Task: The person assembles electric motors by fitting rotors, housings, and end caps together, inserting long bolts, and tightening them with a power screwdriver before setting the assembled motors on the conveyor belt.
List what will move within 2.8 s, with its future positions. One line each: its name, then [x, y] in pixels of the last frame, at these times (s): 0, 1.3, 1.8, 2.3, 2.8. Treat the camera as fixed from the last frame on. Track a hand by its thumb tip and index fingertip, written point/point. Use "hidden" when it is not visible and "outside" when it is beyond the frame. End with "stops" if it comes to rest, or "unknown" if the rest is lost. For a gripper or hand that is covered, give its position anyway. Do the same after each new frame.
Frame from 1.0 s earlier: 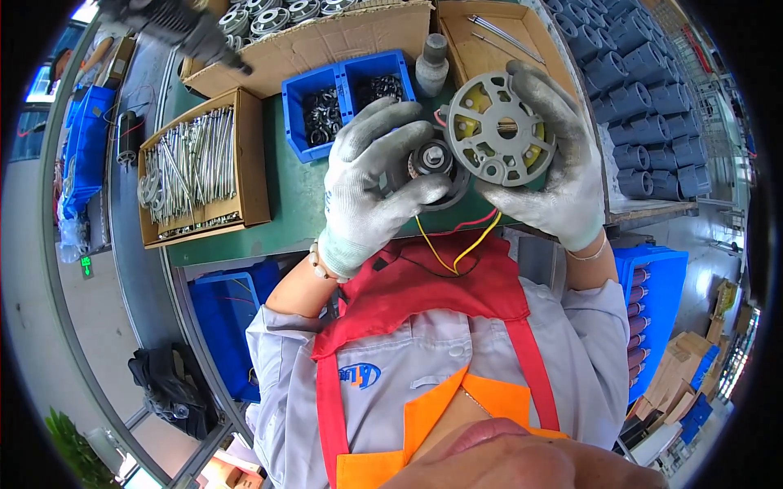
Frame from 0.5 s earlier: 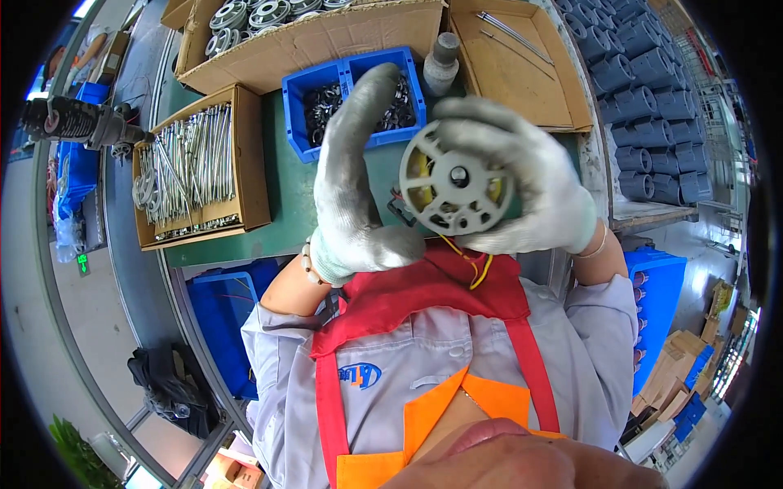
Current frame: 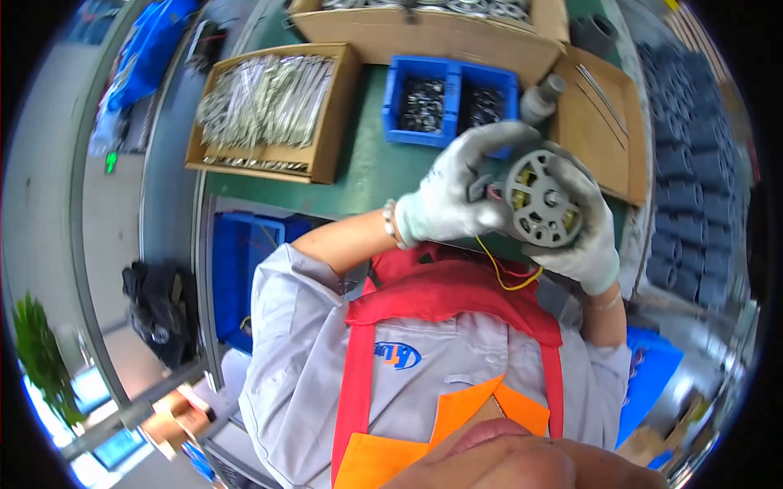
long steel bolt: hidden [367, 96] [527, 61] [543, 126] [549, 168]
long steel bolt: [602, 98] [604, 93] [678, 196] [644, 271] hidden
left hand: [509, 212]/[518, 139] [326, 80]/[344, 58] [504, 36]/[535, 24] [545, 228]/[574, 123] [533, 222]/[536, 139]
right hand: [525, 253]/[552, 166] [601, 117]/[597, 111] [696, 191]/[686, 173] [650, 273]/[647, 253] [563, 269]/[552, 229]

